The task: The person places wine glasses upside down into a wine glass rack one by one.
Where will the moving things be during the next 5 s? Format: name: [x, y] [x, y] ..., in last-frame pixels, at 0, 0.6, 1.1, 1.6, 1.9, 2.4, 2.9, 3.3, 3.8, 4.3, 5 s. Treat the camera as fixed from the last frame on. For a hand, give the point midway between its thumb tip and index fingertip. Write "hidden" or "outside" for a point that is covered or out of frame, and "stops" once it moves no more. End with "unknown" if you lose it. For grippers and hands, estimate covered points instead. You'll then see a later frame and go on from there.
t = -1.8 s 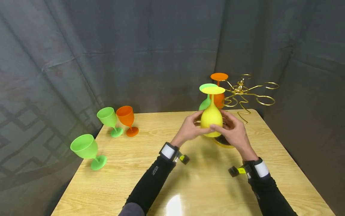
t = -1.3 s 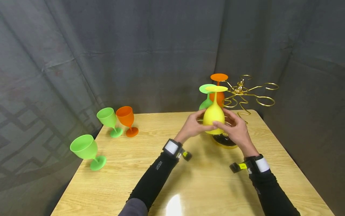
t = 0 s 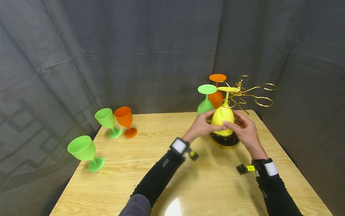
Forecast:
yellow plastic wine glass: [223, 115] [224, 119] [224, 121] stops
left hand: [227, 118] [227, 122] [227, 124] [227, 125] [228, 125] [227, 126] [219, 131] [206, 131] [186, 128] [166, 127] [132, 128]
right hand: [231, 115] [231, 120] [230, 123] [230, 124] [231, 124] [232, 124] [238, 125] [245, 123] [257, 119] [265, 114] [274, 108]

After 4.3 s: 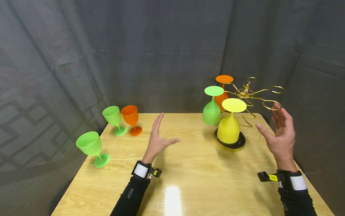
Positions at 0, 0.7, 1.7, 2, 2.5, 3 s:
green plastic wine glass: [92, 147] [92, 147] [92, 147] [92, 147] [88, 152] [90, 157]
left hand: [172, 126] [139, 126] [94, 135] [88, 137] [81, 144] [86, 148]
right hand: [272, 117] [282, 111] [279, 107] stops

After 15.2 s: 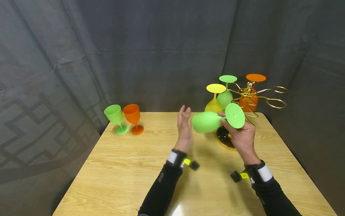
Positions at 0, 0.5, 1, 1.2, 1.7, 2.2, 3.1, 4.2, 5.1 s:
green plastic wine glass: [210, 121] [216, 123] [219, 129] [218, 130] [218, 129] [216, 127] [220, 117] [231, 116] [234, 120]
left hand: [189, 107] [203, 115] [217, 127] [220, 130] [219, 134] [217, 131] [220, 122] [232, 120] [236, 124]
right hand: [226, 118] [228, 115] [225, 118] [224, 119] [223, 118] [224, 117] [228, 119] [240, 118] [242, 123]

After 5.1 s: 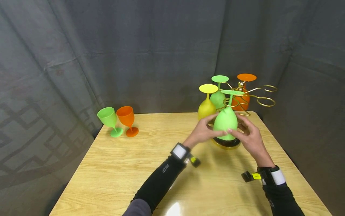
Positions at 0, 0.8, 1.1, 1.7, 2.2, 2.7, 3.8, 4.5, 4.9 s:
left hand: [228, 123] [229, 126] [228, 125] [227, 125] [217, 128] [204, 127] [164, 128] [141, 131] [130, 128]
right hand: [234, 122] [233, 126] [233, 126] [235, 126] [244, 126] [254, 122] [275, 112] [276, 106] [274, 104]

